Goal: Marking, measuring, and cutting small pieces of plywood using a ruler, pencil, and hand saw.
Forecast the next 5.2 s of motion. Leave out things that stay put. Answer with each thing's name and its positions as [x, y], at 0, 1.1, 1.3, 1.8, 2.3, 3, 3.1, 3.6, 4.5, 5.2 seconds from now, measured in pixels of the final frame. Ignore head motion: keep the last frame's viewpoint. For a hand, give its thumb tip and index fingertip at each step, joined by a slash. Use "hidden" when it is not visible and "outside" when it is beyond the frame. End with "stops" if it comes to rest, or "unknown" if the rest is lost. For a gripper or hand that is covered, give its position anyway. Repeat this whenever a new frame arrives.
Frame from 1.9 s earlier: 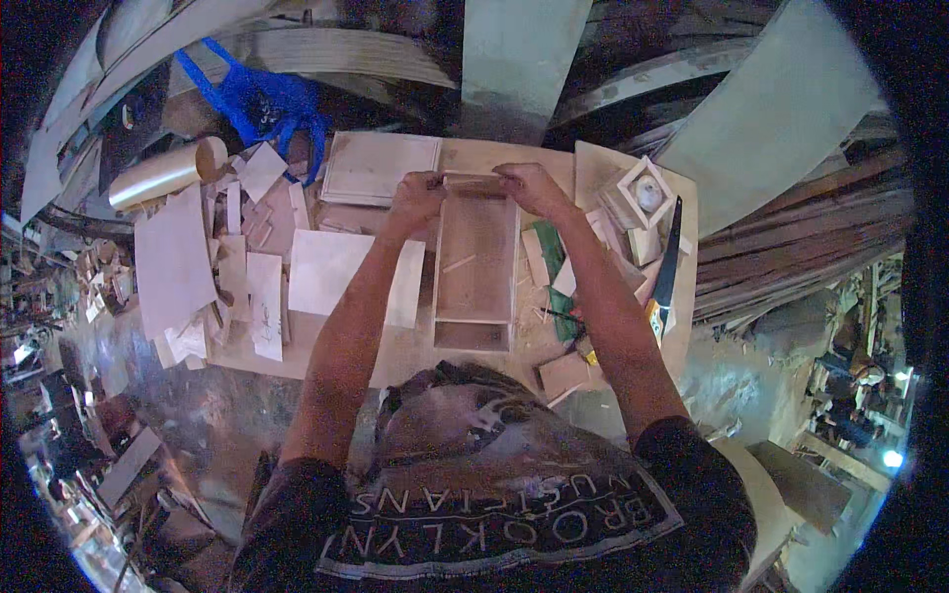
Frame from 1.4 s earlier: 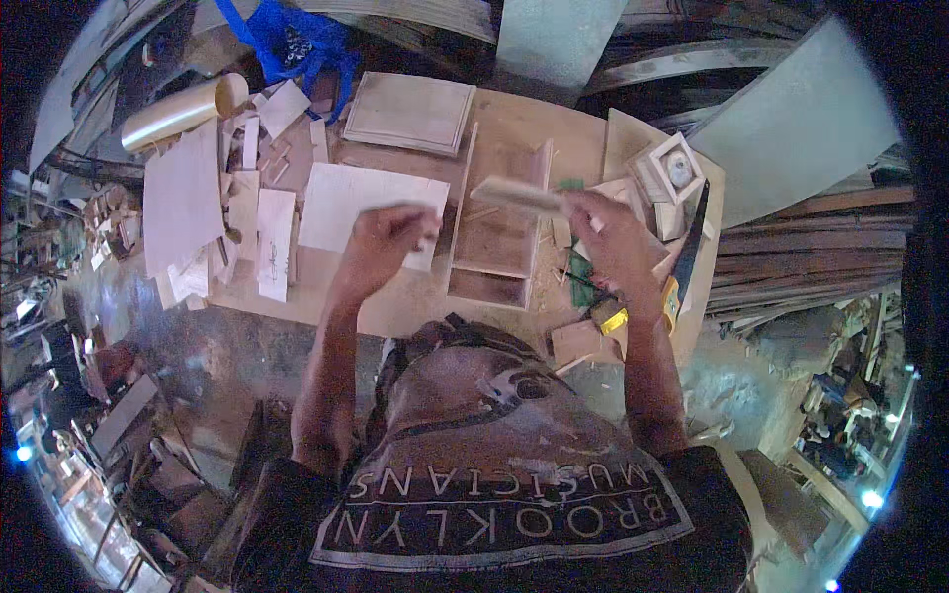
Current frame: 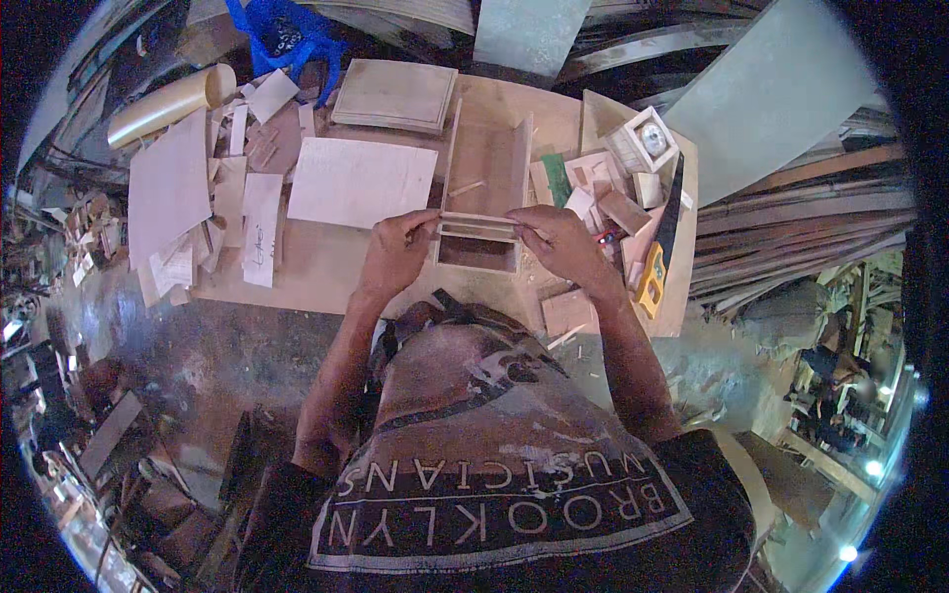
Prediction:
small rectangular plywood panel: [477, 224] [478, 219] [477, 220] [475, 218] [475, 220] [479, 213] [478, 213] [486, 207] stops
left hand: [434, 225]/[436, 212] [430, 220]/[436, 211] [429, 219]/[435, 211] [426, 216]/[435, 211] [430, 219]/[436, 213] [441, 214]/[445, 196] [442, 215]/[446, 199] [443, 208]/[448, 191] stops
right hand: [521, 229]/[514, 216] [519, 226]/[511, 214] [519, 228]/[510, 214] [517, 227]/[509, 214] [518, 226]/[512, 214] [520, 222]/[512, 209] [521, 222]/[513, 209] [533, 216]/[524, 201] [531, 217]/[522, 204] [538, 219]/[530, 201]

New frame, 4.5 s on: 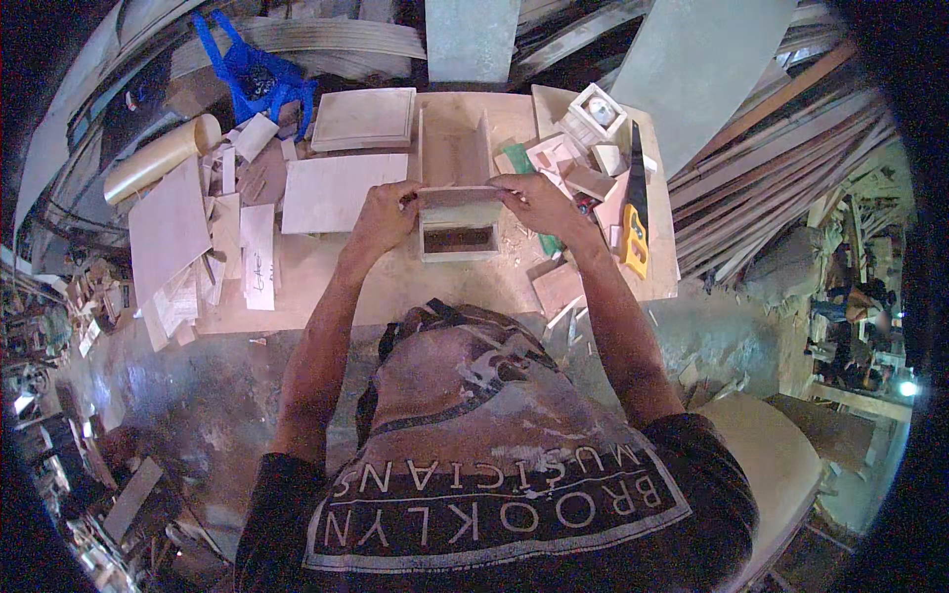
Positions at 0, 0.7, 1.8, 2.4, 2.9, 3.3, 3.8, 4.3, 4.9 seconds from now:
small rectangular plywood panel: [458, 196] [461, 195] [465, 199] [454, 227] [421, 303] [412, 306] [410, 293] [383, 284] [380, 290]
left hand: [420, 202]/[423, 188] [418, 203]/[421, 189] [420, 195]/[422, 181] [406, 219]/[414, 194] [378, 300]/[381, 275] [411, 339]/[386, 280] [403, 326]/[386, 271] [377, 318]/[364, 268] [376, 322]/[364, 272]
right hand: [501, 196]/[491, 186] [509, 198]/[499, 185] [506, 222]/[508, 214] [514, 264]/[511, 252] [463, 335]/[466, 332] [443, 320]/[444, 327] [442, 307]/[440, 314] [530, 189]/[542, 173] [513, 188]/[524, 176]

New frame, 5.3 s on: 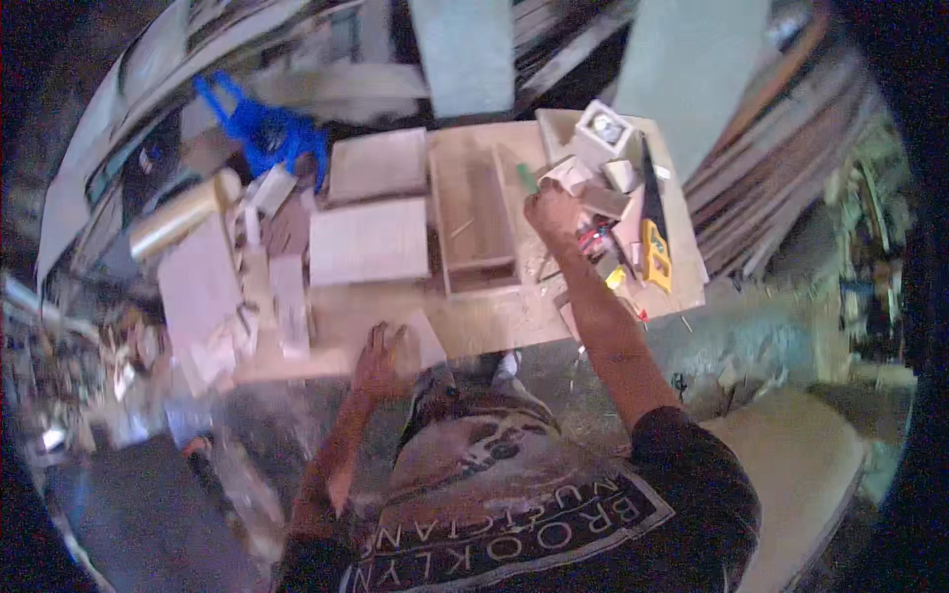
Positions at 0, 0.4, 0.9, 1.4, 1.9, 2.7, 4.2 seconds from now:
small rectangular plywood panel: [417, 342] [465, 349] [641, 335] [741, 324] [758, 292] [779, 233] [776, 192]
green plastic ruler: [531, 185] [681, 177] [761, 353] [790, 377] [800, 310] [827, 254] [815, 203]
left hand: [411, 373]/[402, 329] [469, 387]/[462, 322] [624, 357]/[646, 316] [723, 336]/[747, 311] [747, 302]/[766, 280] [778, 223]/[774, 220] [771, 178]/[768, 178]
right hand: [535, 196]/[543, 193] [637, 189]/[639, 187] [735, 367]/[735, 366] [762, 367]/[755, 363] [766, 304]/[751, 313] [786, 244]/[773, 248] [784, 218]/[777, 220]

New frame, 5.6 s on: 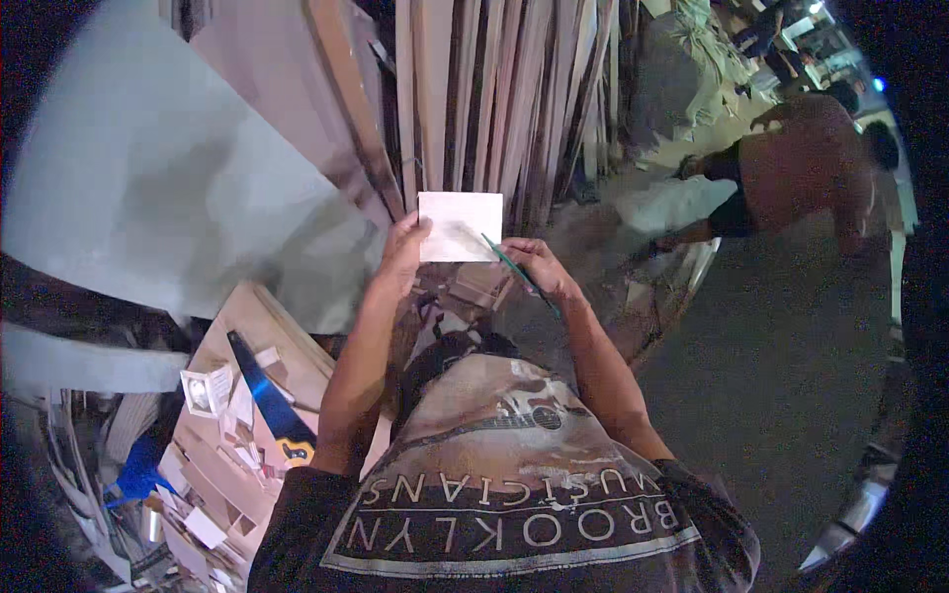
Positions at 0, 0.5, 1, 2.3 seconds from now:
small rectangular plywood panel: [460, 227] [443, 226] [340, 359] [274, 543]
green plastic ruler: [519, 273] [490, 256] [402, 342] [299, 525]
left hand: [433, 218]/[441, 211] [413, 221]/[414, 214] [337, 391]/[307, 382] [284, 560]/[276, 551]
right hand: [504, 251]/[495, 254] [487, 241]/[485, 249] [378, 335]/[368, 325] [280, 527]/[284, 521]

